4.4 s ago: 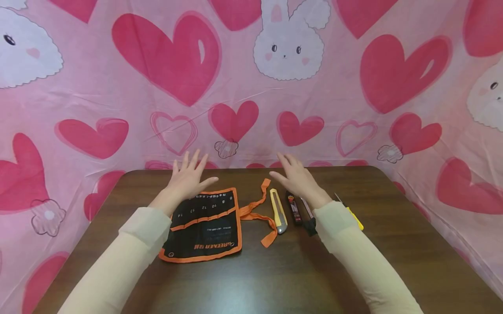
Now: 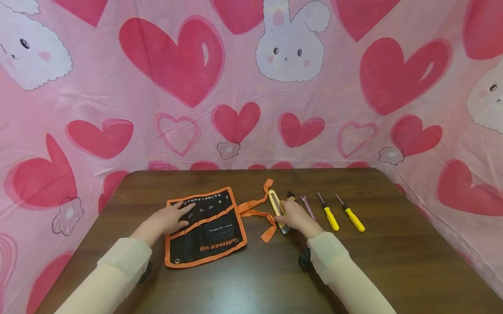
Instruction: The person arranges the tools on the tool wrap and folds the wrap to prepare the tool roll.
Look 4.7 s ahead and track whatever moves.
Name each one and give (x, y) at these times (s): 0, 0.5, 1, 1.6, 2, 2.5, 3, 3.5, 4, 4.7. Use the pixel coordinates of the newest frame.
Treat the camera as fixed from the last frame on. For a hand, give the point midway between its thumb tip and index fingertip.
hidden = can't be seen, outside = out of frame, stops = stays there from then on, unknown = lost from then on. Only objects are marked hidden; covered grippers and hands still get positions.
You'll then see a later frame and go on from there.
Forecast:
yellow utility knife: (277, 212) (277, 211) (277, 212) (277, 212) (277, 211) (278, 212) (277, 212) (274, 211) (259, 214) (251, 231)
left hand: (189, 217) (188, 218) (184, 222) (186, 230) (191, 229) (194, 227) stops
right hand: (276, 214) (276, 214) (276, 214) (276, 214) (276, 214) (276, 214) (276, 214) (274, 214) (262, 220) (257, 235)

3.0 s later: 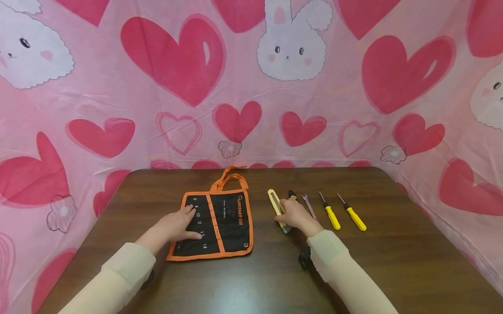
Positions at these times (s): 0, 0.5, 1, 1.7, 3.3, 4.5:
yellow utility knife: (278, 211) (276, 210) (260, 213) (253, 231) (245, 243) (234, 245)
right hand: (277, 213) (275, 213) (263, 219) (258, 234) (243, 246) (229, 250)

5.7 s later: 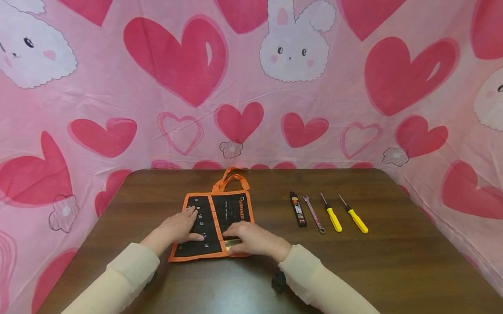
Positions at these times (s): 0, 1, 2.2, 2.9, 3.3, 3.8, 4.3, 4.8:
slim black labeled blade case: (298, 209) (298, 209) (298, 209) (298, 208) (298, 208) (296, 206) (289, 202) (283, 198)
right hand: (223, 248) (271, 202) (295, 203) (296, 209) (298, 210) (298, 212) (293, 208) (286, 205)

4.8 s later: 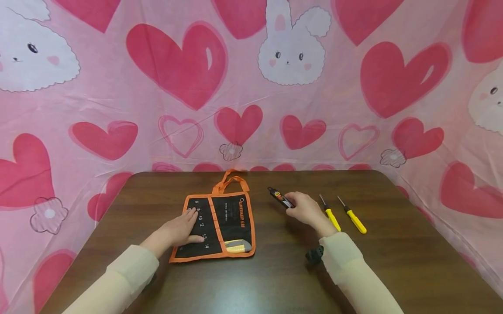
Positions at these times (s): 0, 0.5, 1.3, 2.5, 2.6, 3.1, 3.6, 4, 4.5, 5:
slim black labeled blade case: (282, 199) (273, 201) (258, 211) (242, 229) (241, 230) (238, 231) (235, 232) stops
right hand: (285, 206) (278, 206) (262, 216) (247, 234) (246, 234) (242, 236) (239, 237) (238, 238) (237, 236) (236, 234)

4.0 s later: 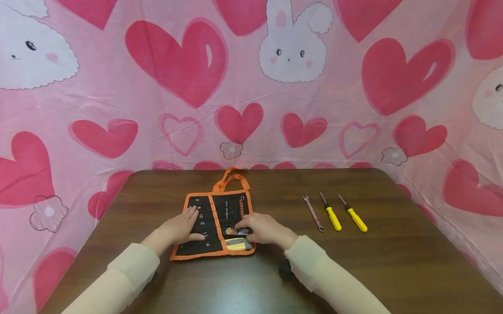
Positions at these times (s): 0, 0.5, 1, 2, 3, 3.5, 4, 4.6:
slim black labeled blade case: (235, 231) (234, 231) (232, 231) (230, 232) (229, 232) (229, 232) stops
right hand: (239, 236) (237, 235) (236, 233) (236, 233) (242, 235) (238, 235) (229, 236) (225, 237)

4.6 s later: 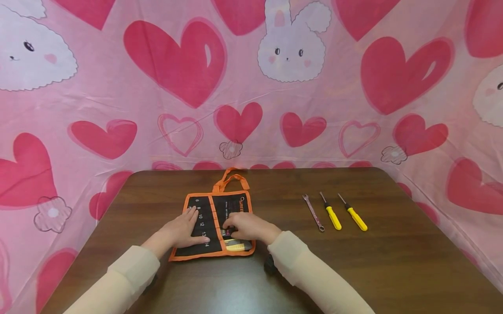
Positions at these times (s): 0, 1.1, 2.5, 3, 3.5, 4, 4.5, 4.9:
right hand: (225, 237) (245, 207) (303, 193) (311, 201) (312, 210) (313, 215) (313, 219) (314, 219)

